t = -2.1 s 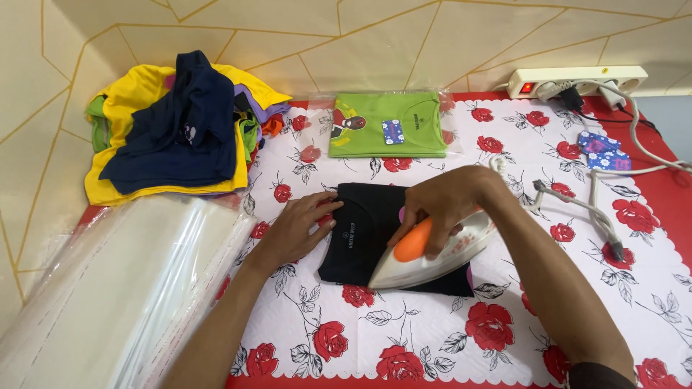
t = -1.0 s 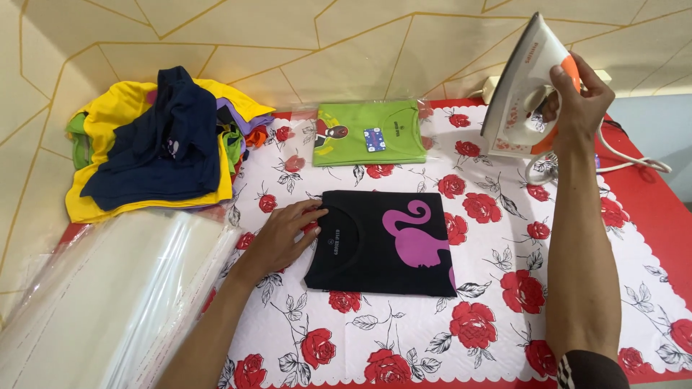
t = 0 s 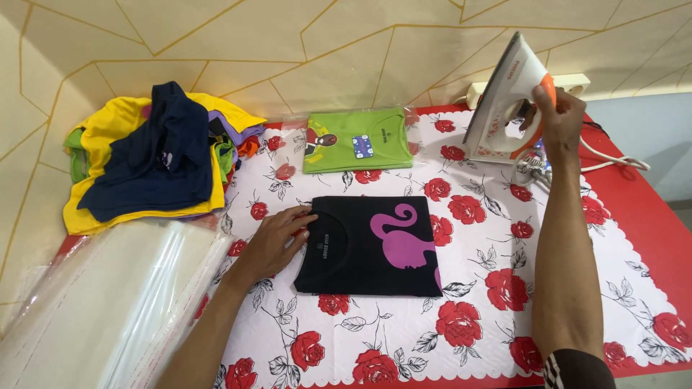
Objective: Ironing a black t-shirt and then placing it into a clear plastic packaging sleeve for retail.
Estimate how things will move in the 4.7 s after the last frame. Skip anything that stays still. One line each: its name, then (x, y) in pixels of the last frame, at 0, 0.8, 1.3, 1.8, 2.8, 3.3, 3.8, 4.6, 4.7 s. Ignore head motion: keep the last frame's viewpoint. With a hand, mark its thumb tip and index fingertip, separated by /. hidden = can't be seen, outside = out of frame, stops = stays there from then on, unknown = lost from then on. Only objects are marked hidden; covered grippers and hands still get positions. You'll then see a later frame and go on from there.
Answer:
white and orange iron: (510, 106) (530, 113) (522, 124) (531, 111) (531, 111) (531, 111) (531, 111) (531, 111) (522, 111)
black t-shirt with pink print: (370, 245) (370, 245) (370, 245) (370, 245) (366, 236) (352, 142) (361, 226) stops
left hand: (307, 233)/(316, 215) (307, 234)/(316, 215) (307, 231)/(312, 204) (308, 224)/(314, 204) (320, 194)/(325, 189) (296, 135)/(303, 123) (310, 269)/(313, 263) (312, 233)/(312, 208) (315, 237)/(315, 209)
right hand: (534, 86)/(530, 113) (579, 89)/(550, 98) (513, 89)/(512, 88) (409, 205)/(403, 185) (405, 195)/(401, 186) (409, 128)/(406, 111) (419, 192)/(416, 182) (546, 92)/(589, 74) (543, 109)/(561, 109)

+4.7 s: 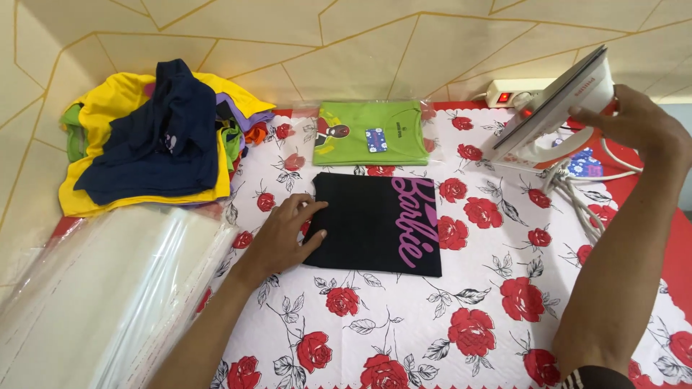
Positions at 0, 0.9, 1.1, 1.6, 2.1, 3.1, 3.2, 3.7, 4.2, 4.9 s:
white and orange iron: (557, 113) (432, 202) (399, 221) (398, 220) (397, 233) (402, 224) (391, 231) (396, 239) (377, 248) (390, 224)
left hand: (325, 233)/(326, 204) (322, 255)/(324, 210) (319, 252)/(322, 209) (309, 238)/(319, 209) (296, 216)/(319, 209) (311, 251)/(318, 208) (310, 250)/(318, 208) (296, 225)/(317, 209) (298, 233)/(313, 217) (313, 253)/(308, 219)
right hand: (573, 111)/(591, 113) (394, 193)/(386, 168) (365, 215)/(360, 194) (376, 220)/(355, 201) (378, 244)/(358, 221) (389, 234)/(368, 209) (376, 241)/(354, 214) (384, 254)/(360, 227) (350, 263)/(334, 235) (359, 232)/(349, 203)

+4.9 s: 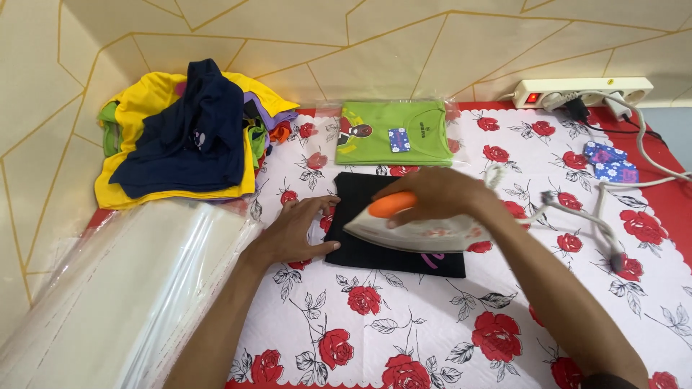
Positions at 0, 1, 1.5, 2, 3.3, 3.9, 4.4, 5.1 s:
white and orange iron: (417, 223) (401, 200) (444, 189) (404, 184) (419, 193) (402, 193) (410, 223) (410, 218)
left hand: (337, 250)/(332, 217) (335, 250)/(332, 218) (335, 248)/(339, 220) (337, 249)/(340, 220) (334, 250)/(339, 216) (332, 250)/(335, 216) (326, 226)/(334, 208) (334, 248)/(336, 203)
right hand: (385, 229)/(374, 201) (374, 194)/(370, 171) (412, 180)/(408, 162) (377, 169)/(375, 150) (384, 180)/(384, 163) (369, 182)/(367, 165) (383, 227)/(372, 208) (377, 211)/(367, 192)

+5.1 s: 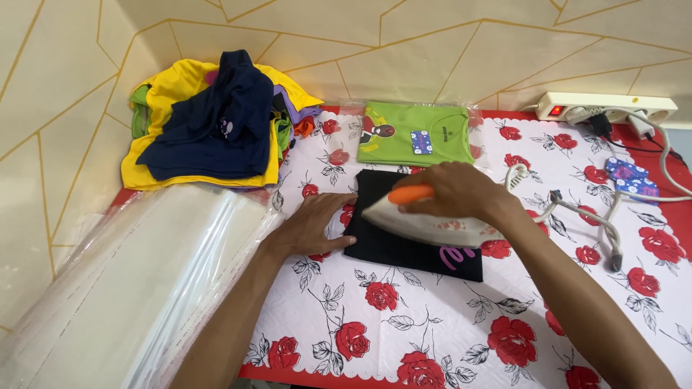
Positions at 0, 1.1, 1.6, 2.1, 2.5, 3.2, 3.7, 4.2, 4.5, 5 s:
white and orange iron: (432, 218) (429, 201) (424, 195) (424, 195) (442, 223) (424, 236) (422, 240) (423, 240) (424, 229) (419, 193)
left hand: (353, 243)/(357, 200) (355, 256)/(360, 201) (356, 254)/(365, 209) (354, 255)/(358, 203) (353, 256)/(358, 203) (351, 249)/(357, 201) (354, 233)/(358, 202) (357, 256)/(359, 200) stops
right hand: (401, 209)/(390, 190) (395, 183)/(400, 165) (391, 185)/(391, 167) (394, 184)/(391, 167) (414, 227)/(405, 204) (400, 239)/(386, 219) (397, 245)/(385, 223) (397, 244)/(386, 223) (395, 229)/(390, 204) (384, 178)/(387, 163)

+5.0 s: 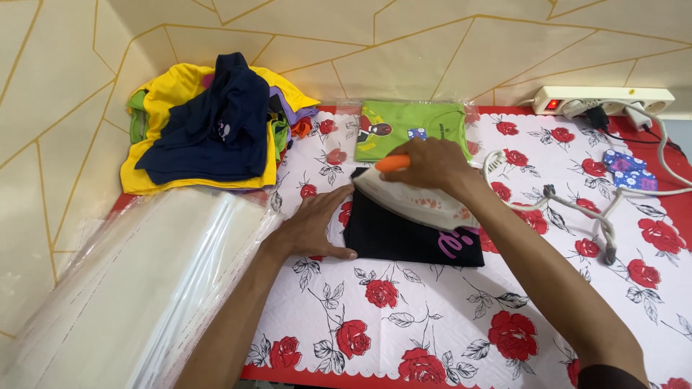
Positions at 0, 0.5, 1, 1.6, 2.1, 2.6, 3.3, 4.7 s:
white and orange iron: (416, 192) (429, 194) (468, 242) (430, 241) (479, 217) (429, 182) (427, 174) (607, 116)
right hand: (382, 178)/(384, 163) (398, 185)/(396, 168) (444, 250)/(429, 225) (400, 242)/(391, 218) (447, 209)/(441, 190) (395, 176)/(395, 160) (395, 165)/(397, 150) (684, 84)/(638, 121)

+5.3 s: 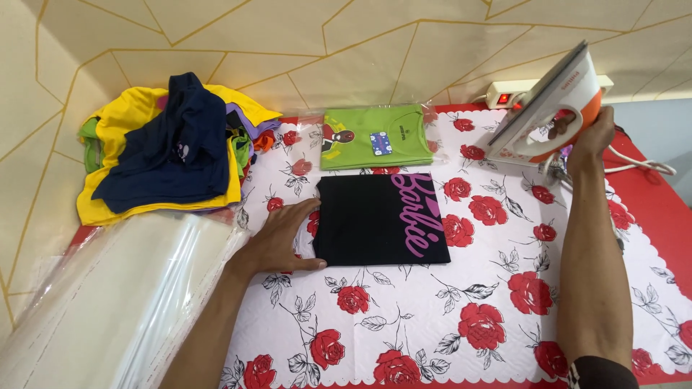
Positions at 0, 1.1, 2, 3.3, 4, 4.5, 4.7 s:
black t-shirt with pink print: (381, 219) (380, 219) (371, 215) (363, 297) (364, 295) (364, 294) (371, 277)
left hand: (327, 266)/(322, 203) (326, 260)/(325, 247) (318, 219)/(310, 184) (300, 274)/(307, 266) (320, 232)/(325, 211) (320, 233)/(322, 208) (318, 222)/(315, 204)
right hand: (597, 108)/(584, 122) (415, 177)/(419, 167) (370, 184)/(360, 158) (409, 254)/(392, 239) (347, 214)/(339, 205) (340, 221)/(336, 212) (357, 205)/(352, 192)

